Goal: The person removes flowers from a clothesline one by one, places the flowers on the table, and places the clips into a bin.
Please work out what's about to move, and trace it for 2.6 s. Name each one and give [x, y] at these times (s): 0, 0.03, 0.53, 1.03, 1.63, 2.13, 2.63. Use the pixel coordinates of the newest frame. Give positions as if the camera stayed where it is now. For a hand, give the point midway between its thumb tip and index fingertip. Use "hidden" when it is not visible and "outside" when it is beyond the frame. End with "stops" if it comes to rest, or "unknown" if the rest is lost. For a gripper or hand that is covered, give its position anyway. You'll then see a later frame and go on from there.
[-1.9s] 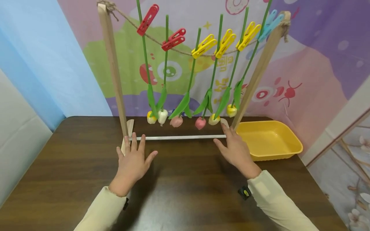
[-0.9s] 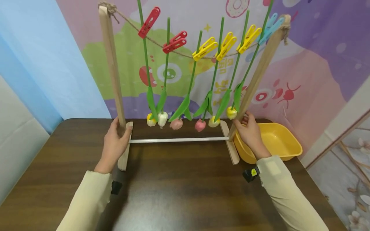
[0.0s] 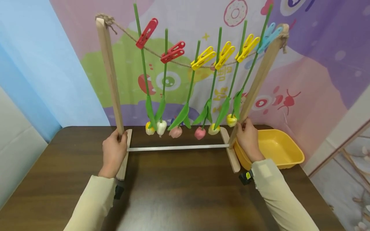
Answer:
left hand: [127, 135] [127, 134] [127, 133] [127, 134] [127, 132] [121, 136] [132, 127]
right hand: [235, 121] [235, 121] [235, 122] [236, 123] [238, 122] [240, 131] [222, 130]

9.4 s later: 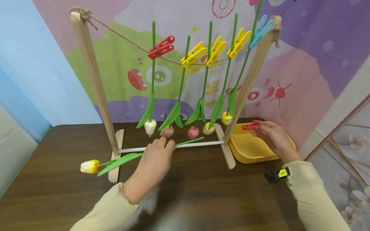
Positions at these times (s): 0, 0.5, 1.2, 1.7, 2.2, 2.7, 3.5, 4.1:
yellow and white tulip: [134, 156] [150, 157] [159, 161] [162, 162] [163, 162] [163, 164] [162, 169] [162, 172]
red clothespin: [251, 126] [250, 133] [246, 136] [243, 138] [240, 140] [239, 141] [239, 140] [240, 145]
left hand: [170, 147] [181, 152] [187, 156] [187, 159] [186, 161] [187, 164] [186, 166] [178, 163]
right hand: [249, 124] [247, 131] [245, 134] [240, 136] [236, 139] [234, 141] [233, 142] [235, 138]

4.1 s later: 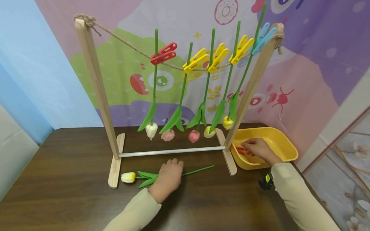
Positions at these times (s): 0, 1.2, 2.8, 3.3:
left hand: [179, 168] [159, 154] [153, 80] [156, 75]
right hand: [237, 144] [206, 142] [186, 41] [178, 40]

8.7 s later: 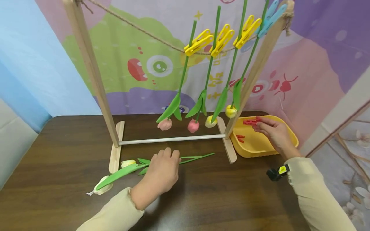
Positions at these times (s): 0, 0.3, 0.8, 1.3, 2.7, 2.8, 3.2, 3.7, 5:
white tulip: [142, 166] [147, 169] [149, 168] [152, 167] [157, 169] [157, 169] [157, 169] [157, 167] [155, 172]
red clothespin: [251, 123] [248, 125] [245, 126] [243, 127] [240, 133] [239, 133] [241, 133] [241, 133] [240, 136]
left hand: [176, 159] [179, 162] [180, 163] [181, 164] [183, 169] [183, 169] [183, 170] [182, 169] [183, 159]
right hand: [251, 120] [247, 123] [245, 125] [243, 126] [236, 132] [235, 132] [236, 133] [236, 134] [232, 134]

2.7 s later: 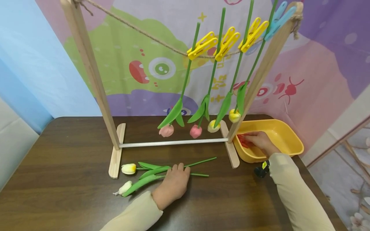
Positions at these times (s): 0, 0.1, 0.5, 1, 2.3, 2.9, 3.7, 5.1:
left hand: [184, 173] [184, 173] [184, 174] [183, 174] [184, 164] [175, 136] [176, 86] [190, 74]
right hand: [238, 136] [238, 136] [239, 137] [239, 137] [235, 138] [220, 124] [218, 44] [205, 40]

